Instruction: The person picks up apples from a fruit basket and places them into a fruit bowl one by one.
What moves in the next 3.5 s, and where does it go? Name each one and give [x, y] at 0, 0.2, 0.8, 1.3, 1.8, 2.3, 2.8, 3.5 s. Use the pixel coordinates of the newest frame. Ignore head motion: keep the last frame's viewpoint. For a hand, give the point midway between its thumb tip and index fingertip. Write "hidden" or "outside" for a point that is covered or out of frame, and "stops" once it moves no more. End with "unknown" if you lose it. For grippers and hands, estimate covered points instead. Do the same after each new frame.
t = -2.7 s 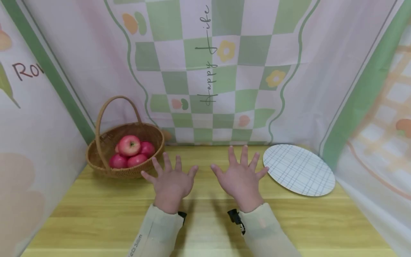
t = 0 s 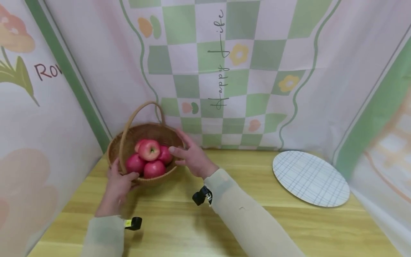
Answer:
wicker basket with handle: [145, 153] [152, 154] [169, 156] [179, 158] [186, 159] [190, 159] stops
red apple: [149, 150] [149, 150] [149, 150] [185, 157] [190, 158] [197, 156] [220, 157] [297, 166]
left hand: [137, 164] [142, 166] [158, 167] [168, 166] [175, 166] [178, 167] stops
right hand: [181, 137] [182, 141] [189, 145] [193, 150] [196, 155] [200, 155] [224, 155] [304, 161]

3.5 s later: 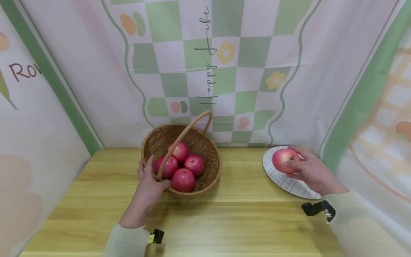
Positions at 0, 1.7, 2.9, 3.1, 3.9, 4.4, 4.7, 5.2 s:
red apple: [285, 161] [302, 154] stops
red apple: [183, 181] [183, 181] [183, 181] [183, 181] [182, 183] [189, 175] [195, 169] [206, 166]
right hand: [293, 155] [300, 130] [194, 166] [191, 170] [190, 180] [198, 171] [204, 164] [216, 157]

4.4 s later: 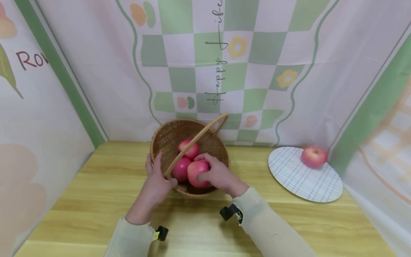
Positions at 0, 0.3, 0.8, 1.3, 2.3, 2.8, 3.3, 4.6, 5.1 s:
red apple: [199, 173] [205, 168] [216, 164] [233, 160] [287, 161] [289, 159] [285, 156] stops
right hand: [203, 169] [210, 162] [222, 156] [242, 157] [295, 157] [299, 155] [297, 154] [197, 162] [189, 175]

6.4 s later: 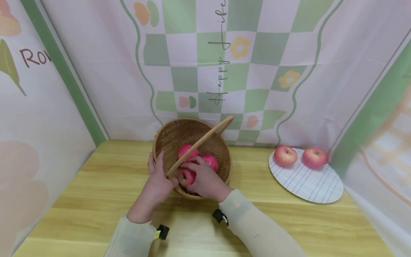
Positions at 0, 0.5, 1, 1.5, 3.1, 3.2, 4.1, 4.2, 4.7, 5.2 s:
red apple: [187, 176] [204, 165] [248, 163] [312, 174] [336, 179] stops
right hand: [190, 175] [212, 160] [259, 157] [324, 168] [336, 174] [330, 173] [214, 159] [212, 162] [210, 170] [211, 168]

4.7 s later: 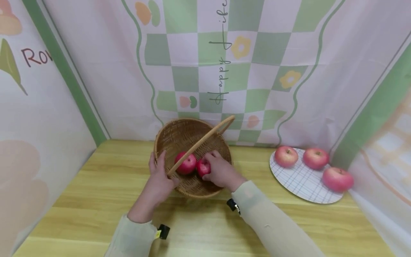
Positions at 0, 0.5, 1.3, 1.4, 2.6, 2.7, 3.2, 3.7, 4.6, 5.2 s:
red apple: [205, 168] [206, 169] [210, 163] [211, 162] [228, 159] [230, 159] [249, 163] [295, 173] [293, 177] [294, 176]
right hand: [211, 170] [212, 168] [215, 161] [217, 160] [235, 157] [238, 157] [258, 163] [301, 169] [300, 174] [307, 168]

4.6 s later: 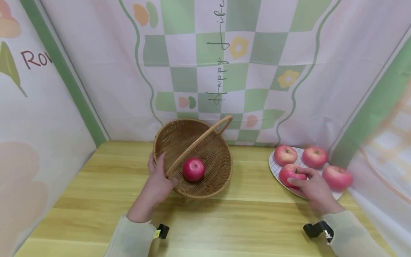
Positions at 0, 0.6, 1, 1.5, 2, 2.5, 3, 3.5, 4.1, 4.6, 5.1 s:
red apple: [194, 169] [194, 169] [194, 169] [194, 169] [192, 170] [195, 173] [198, 177] [200, 170] [221, 167] [296, 178] [326, 187]
right hand: [299, 174] [306, 167] [285, 151] [211, 154] [196, 168] [200, 175] [202, 177] [203, 170] [228, 166] [304, 178] [325, 186]

